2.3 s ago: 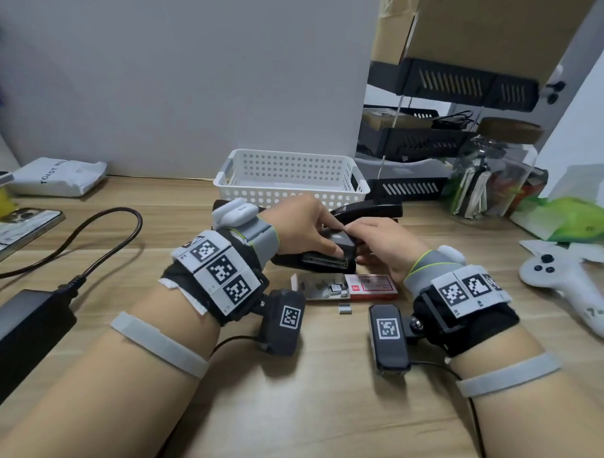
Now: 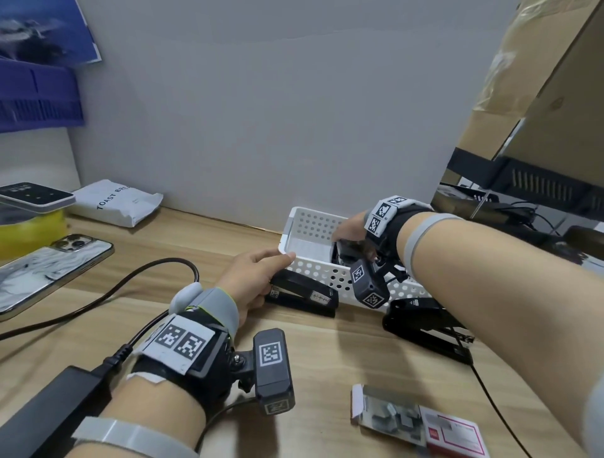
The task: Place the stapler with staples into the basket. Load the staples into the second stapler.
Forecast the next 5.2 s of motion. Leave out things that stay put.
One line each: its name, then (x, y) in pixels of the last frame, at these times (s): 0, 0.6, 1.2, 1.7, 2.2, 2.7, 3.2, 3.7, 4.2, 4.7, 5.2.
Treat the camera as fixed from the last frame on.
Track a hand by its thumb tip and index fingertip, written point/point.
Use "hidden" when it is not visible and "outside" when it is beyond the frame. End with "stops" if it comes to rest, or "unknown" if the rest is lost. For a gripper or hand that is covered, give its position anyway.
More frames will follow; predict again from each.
large black stapler with sliding tray: (428, 329) (446, 342) (427, 358) (415, 370) (413, 356) (403, 354) (526, 438) stops
left hand: (292, 251)/(290, 253) (352, 288)/(343, 299) (370, 343)/(371, 307) (377, 343)/(369, 335) (371, 340)/(366, 314) (349, 318)/(343, 300) (388, 233)/(414, 264) (391, 232)/(405, 252) (425, 292)/(426, 289) (439, 310)/(434, 308) (428, 412)/(433, 408)
right hand: (336, 239)/(343, 241) (429, 314)/(409, 302) (412, 328)/(376, 323) (386, 332)/(352, 324) (432, 361)/(429, 353) (443, 355)/(441, 344) (410, 295)/(405, 288) (391, 283)/(392, 284) (434, 289)/(433, 292) (451, 310)/(450, 306) (442, 350)/(444, 345)

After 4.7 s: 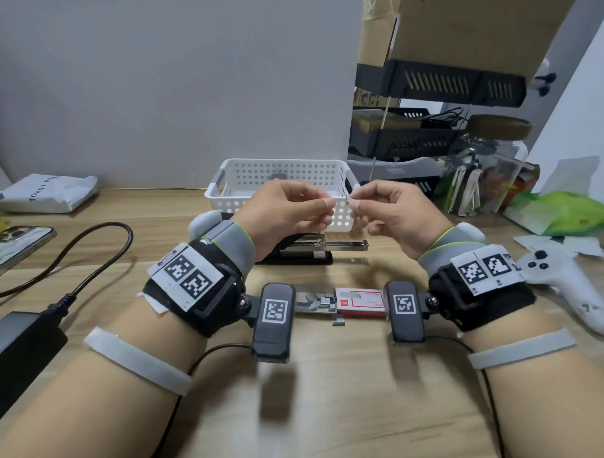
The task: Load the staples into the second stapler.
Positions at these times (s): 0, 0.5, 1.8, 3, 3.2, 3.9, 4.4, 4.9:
short strip of staples: (338, 322) (338, 322) (338, 322) (341, 330) (350, 292) (342, 234) hidden hidden
left hand: (330, 204)/(330, 205) (332, 286)/(339, 283) (330, 299)/(340, 295) (341, 330)/(337, 322) (350, 295)/(342, 290) (343, 244)/(337, 234) (327, 293)/(323, 288) (323, 296)/(321, 286)
right hand: (350, 206)/(350, 204) (360, 246)/(361, 241) (361, 229)/(356, 244) (366, 228)/(355, 234) (367, 222)/(357, 228) (344, 236)/(345, 239) (347, 237)/(348, 236) (347, 245)/(347, 241)

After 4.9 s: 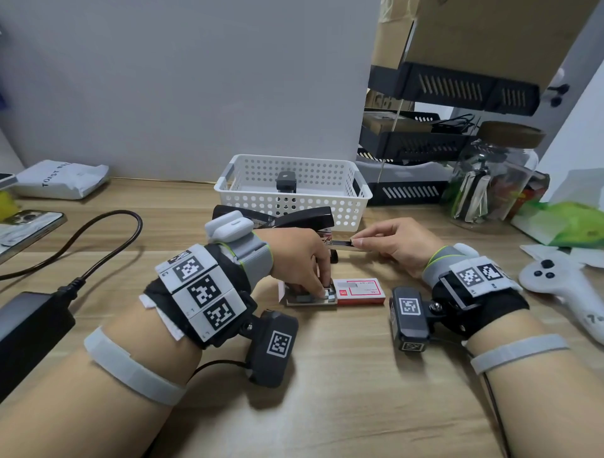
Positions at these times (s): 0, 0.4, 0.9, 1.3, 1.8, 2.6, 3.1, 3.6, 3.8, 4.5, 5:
small bunch of staple pieces: hidden hidden hidden hidden hidden hidden hidden hidden hidden (340, 249) (341, 227)
left hand: (327, 293)/(326, 284) (320, 288)/(322, 280) (318, 286)/(319, 279) (316, 283)/(315, 284) (317, 271)/(316, 278) (327, 280)/(329, 277) (328, 293)/(323, 284) (327, 289)/(319, 287) (326, 288)/(319, 287) (340, 251)/(341, 248) (341, 227)/(340, 227)
right hand: (352, 244)/(353, 241) (353, 242)/(353, 239) (361, 229)/(352, 244) (366, 223)/(356, 237) (360, 220)/(351, 227) (352, 232)/(351, 225) (349, 246)/(350, 239) (347, 246)/(347, 241) (346, 248)/(346, 241) (358, 228)/(350, 238) (345, 238)/(349, 227)

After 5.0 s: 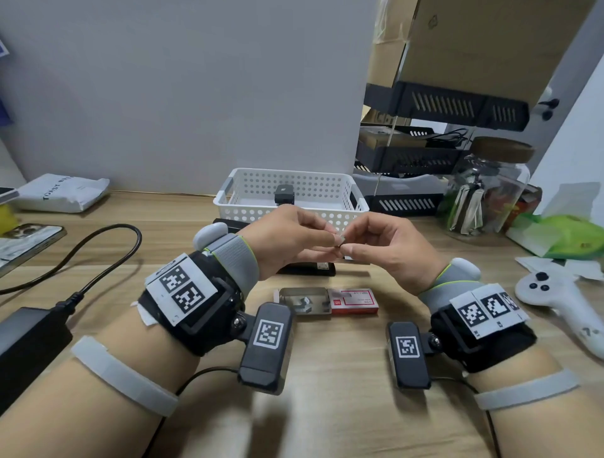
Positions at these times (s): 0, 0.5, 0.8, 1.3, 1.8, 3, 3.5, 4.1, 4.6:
large black stapler with sliding tray: (308, 268) (308, 268) (308, 268) (308, 268) (308, 268) (308, 268) (308, 268) (308, 268) (304, 248)
small bunch of staple pieces: (339, 241) (344, 242) (342, 241) (343, 241) (343, 240) (337, 256) hidden hidden hidden
left hand: (339, 241)/(337, 240) (341, 238)/(342, 235) (339, 241)/(336, 235) (339, 242)/(337, 237) (340, 235)/(332, 229) (323, 223)/(323, 220) (325, 269)/(327, 266) (329, 254)/(326, 257) (314, 240)/(310, 230)
right hand: (342, 252)/(346, 241) (345, 248)/(350, 244) (343, 246)/(347, 244) (349, 242)/(344, 233) (345, 249)/(344, 237) (337, 263)/(338, 254) (348, 246)/(339, 255) (371, 244)/(366, 249) (354, 244)/(348, 247)

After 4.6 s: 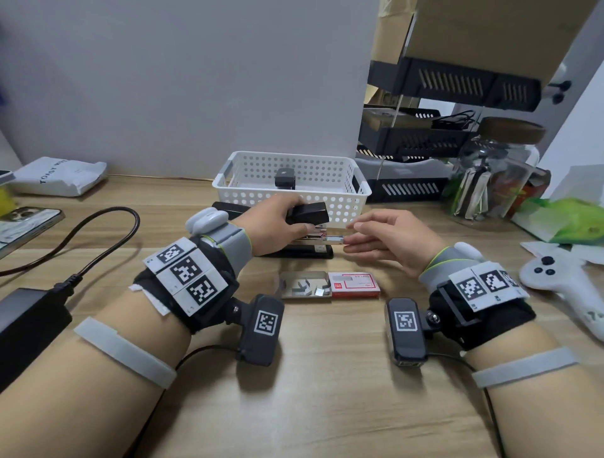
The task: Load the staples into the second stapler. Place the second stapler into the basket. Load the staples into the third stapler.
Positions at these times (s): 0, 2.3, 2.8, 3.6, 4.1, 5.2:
large black stapler with sliding tray: (304, 229) (308, 178) stops
black flip-open stapler with label: (231, 209) (234, 215) (259, 235) (307, 239) (207, 237) (207, 237)
left hand: (314, 223)/(310, 213) (234, 221)/(221, 210) (260, 248)/(255, 233) (256, 247)/(257, 233) (286, 226)/(282, 221) (311, 286)/(312, 283)
right hand: (355, 228)/(349, 230) (303, 168)/(312, 165) (248, 245)/(245, 219) (353, 234)/(356, 230) (344, 200)/(343, 198) (319, 225)/(317, 227)

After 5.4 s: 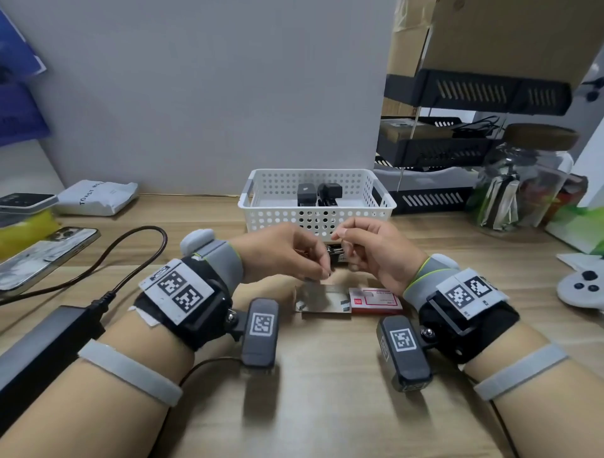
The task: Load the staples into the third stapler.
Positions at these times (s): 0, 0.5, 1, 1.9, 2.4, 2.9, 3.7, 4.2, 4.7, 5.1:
small bunch of staple pieces: (313, 283) (279, 236) (243, 241) (247, 252) (243, 253) (239, 255) (244, 254) (240, 247) (248, 242) (263, 226)
left hand: (322, 278)/(326, 274) (275, 234)/(270, 228) (251, 220)/(259, 224) (267, 226)/(268, 229) (266, 232)/(275, 231) (262, 233)/(262, 232) (261, 235)/(261, 237) (242, 226)/(256, 222) (250, 220)/(267, 219) (257, 226)/(263, 224)
right hand: (337, 234)/(334, 237) (272, 224)/(261, 233) (250, 218)/(250, 220) (263, 231)/(268, 224) (259, 228)/(268, 223) (268, 241)/(276, 238) (273, 249)/(277, 246) (263, 230)/(261, 232) (259, 243)/(259, 244) (267, 221)/(268, 221)

